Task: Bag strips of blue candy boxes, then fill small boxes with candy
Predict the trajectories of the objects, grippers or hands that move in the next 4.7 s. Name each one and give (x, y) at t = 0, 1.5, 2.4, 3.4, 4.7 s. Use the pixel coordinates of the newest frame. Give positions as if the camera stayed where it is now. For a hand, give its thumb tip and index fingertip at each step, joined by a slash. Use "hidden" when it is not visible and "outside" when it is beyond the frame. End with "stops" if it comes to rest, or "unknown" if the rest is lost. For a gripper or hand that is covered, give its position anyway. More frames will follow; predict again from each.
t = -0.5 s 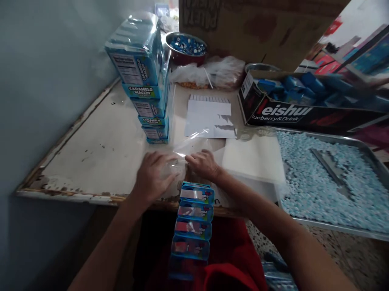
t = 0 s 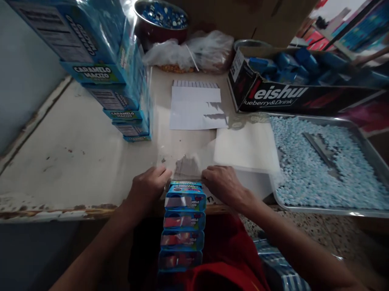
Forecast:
strip of blue candy boxes: (183, 230) (183, 230) (187, 239) (184, 241) (180, 185)
clear plastic bag: (185, 150) (182, 155) (193, 181) (185, 239) (181, 197)
left hand: (168, 182)/(164, 184) (158, 204)/(152, 201) unknown
right hand: (207, 176)/(208, 182) (210, 206)/(208, 205) (215, 227)/(212, 235) outside (199, 234)/(195, 218)

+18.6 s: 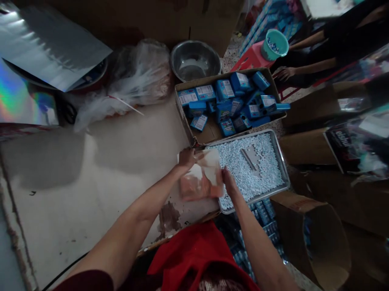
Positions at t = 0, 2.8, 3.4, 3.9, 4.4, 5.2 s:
stack of clear plastic bags: (201, 174) outside outside hidden hidden hidden
metal scoop: (250, 159) (250, 159) (250, 159) (248, 153) (280, 164) (264, 165)
left hand: (197, 160)/(195, 155) (133, 209)/(143, 203) (178, 170)/(175, 163) (212, 157)/(212, 154) (239, 196)/(242, 196) (233, 151)/(237, 142)

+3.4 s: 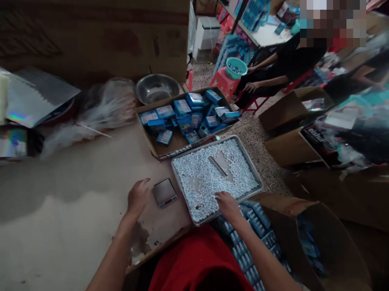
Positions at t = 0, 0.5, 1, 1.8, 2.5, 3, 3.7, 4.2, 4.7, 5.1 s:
metal scoop: (220, 165) (222, 161) (255, 169) (239, 171) (226, 184) (230, 181) (235, 174) (227, 168) (226, 169) (234, 176)
small blue candy box: hidden hidden hidden hidden hidden (191, 132) (195, 138) (206, 161) (205, 166) (202, 165)
left hand: (150, 185)/(150, 179) (180, 168)/(181, 166) (221, 208)/(225, 208) (209, 161)/(212, 152) (214, 172)/(212, 163) (201, 131)/(198, 126) (211, 141)/(213, 129) (207, 163)/(214, 157) (204, 168)/(210, 161) (206, 167)/(201, 161)
right hand: (218, 197)/(215, 194) (225, 172)/(224, 171) (254, 181)/(253, 181) (239, 184)/(238, 183) (225, 192)/(222, 187) unknown

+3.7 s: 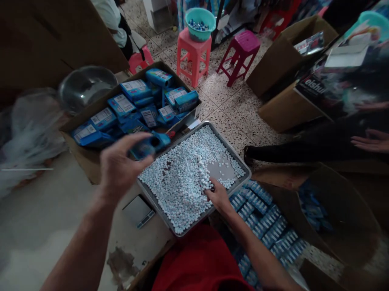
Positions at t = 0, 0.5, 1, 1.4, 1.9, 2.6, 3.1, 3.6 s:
metal scoop: (205, 179) (188, 180) (178, 189) (214, 174) (201, 178) (189, 188) (219, 159) (194, 177)
small blue candy box: (149, 146) (175, 167) (174, 173) (176, 170) (180, 167) (182, 175) (169, 178) (165, 182)
left hand: (154, 152)/(151, 135) (173, 171)/(180, 163) (174, 177)/(178, 167) (179, 172)/(173, 166) (183, 169)/(178, 164) (178, 180)/(179, 172) (171, 181)/(164, 176) (165, 186)/(161, 180)
right hand: (208, 192)/(206, 187) (201, 198)/(199, 195) (194, 198)/(196, 192) (221, 186)/(218, 184) (209, 193)/(205, 190) (206, 196)/(204, 191) (228, 173)/(227, 171) (205, 185)/(202, 184)

